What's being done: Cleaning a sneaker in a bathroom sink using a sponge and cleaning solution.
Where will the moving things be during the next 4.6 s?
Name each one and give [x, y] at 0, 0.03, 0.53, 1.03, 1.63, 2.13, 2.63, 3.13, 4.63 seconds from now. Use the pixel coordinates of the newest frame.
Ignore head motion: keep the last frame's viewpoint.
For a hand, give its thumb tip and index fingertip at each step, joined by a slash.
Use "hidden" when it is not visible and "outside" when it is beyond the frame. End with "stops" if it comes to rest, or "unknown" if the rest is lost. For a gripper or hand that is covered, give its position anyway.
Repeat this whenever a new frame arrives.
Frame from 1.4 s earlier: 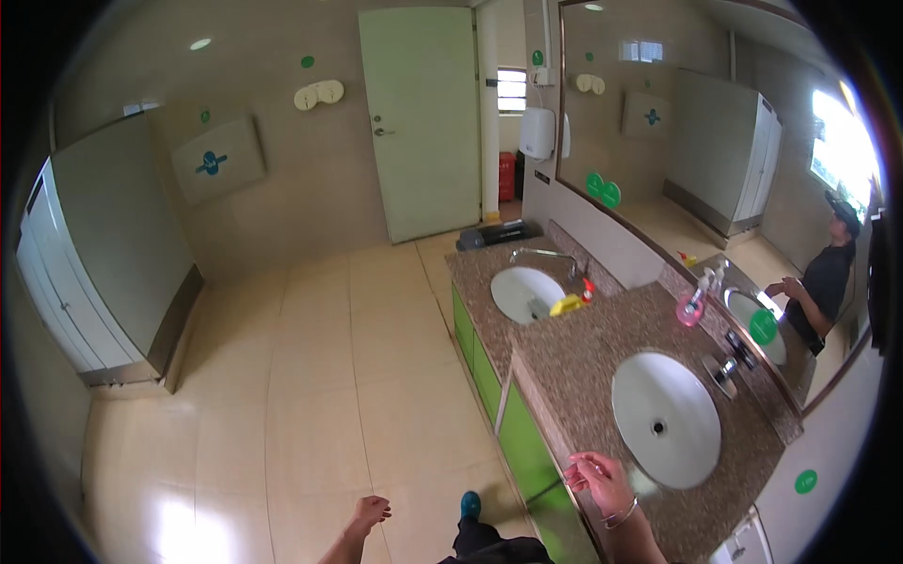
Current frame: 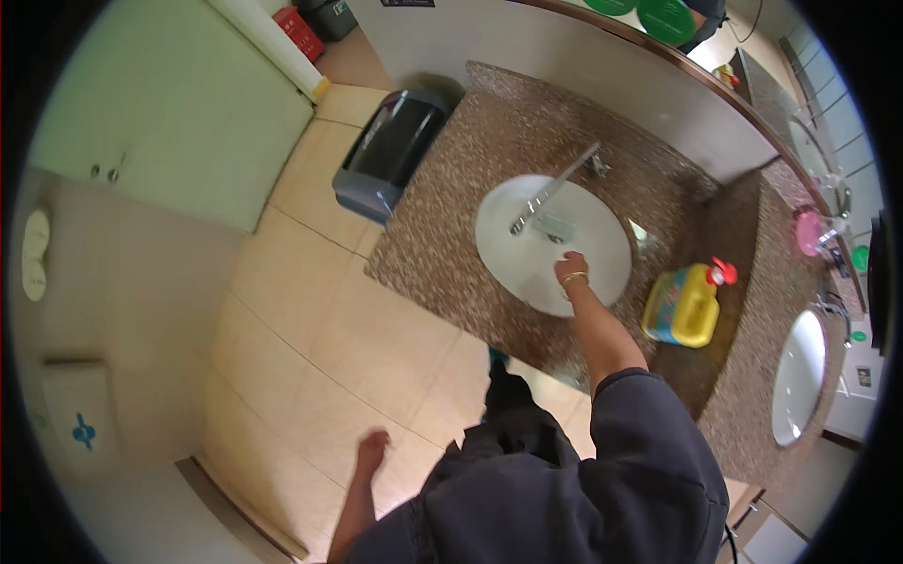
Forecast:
pale green scrub brush: [553, 226] [553, 226] [553, 226] [553, 226] [546, 230] [525, 292] [516, 288] [522, 283] [613, 216]
chrome swivel faucet: [555, 186] [555, 186] [560, 190] [581, 177] stops
left hand: [380, 439]/[386, 436] [381, 450]/[385, 449] [422, 325]/[415, 311] [561, 262]/[550, 248] [485, 208]/[475, 183] stops
right hand: [560, 261]/[564, 254] [561, 251]/[569, 245] [595, 196]/[608, 180] [554, 273]/[547, 265] [548, 244]/[557, 212] [519, 273]/[532, 276] [517, 280]/[537, 260] [517, 275]/[538, 257] [596, 204]/[614, 184]

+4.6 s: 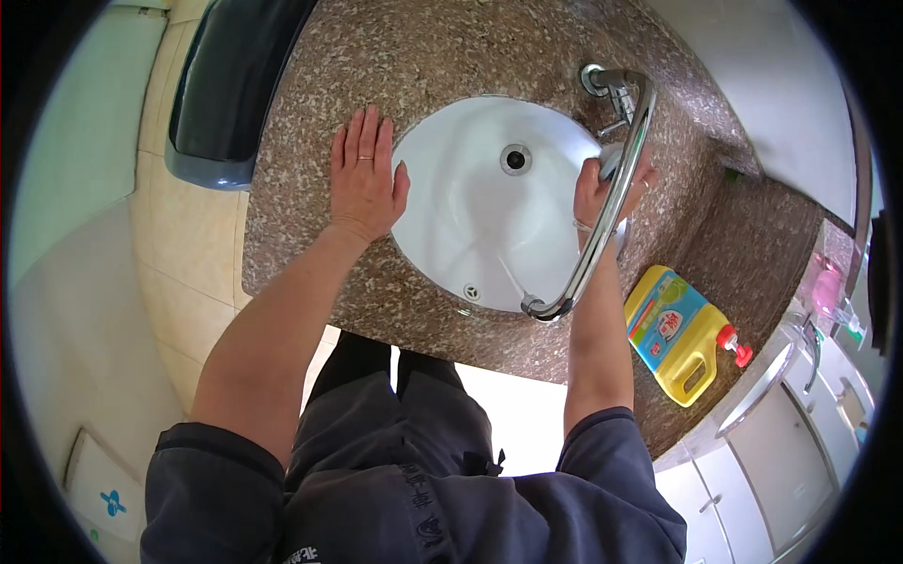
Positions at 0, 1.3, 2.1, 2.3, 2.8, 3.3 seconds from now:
pale green scrub brush: [611, 165] [510, 208] hidden hidden hidden [583, 260]
left hand: [398, 164]/[388, 118] [397, 166]/[387, 120] [393, 174]/[379, 130] [417, 174]/[404, 131] [408, 176]/[395, 134] [403, 161]/[394, 116]
right hand: [596, 157]/[634, 139] [498, 155]/[524, 151] [583, 217]/[588, 190] [632, 176]/[618, 148] [573, 209]/[573, 203] [539, 213]/[557, 211]

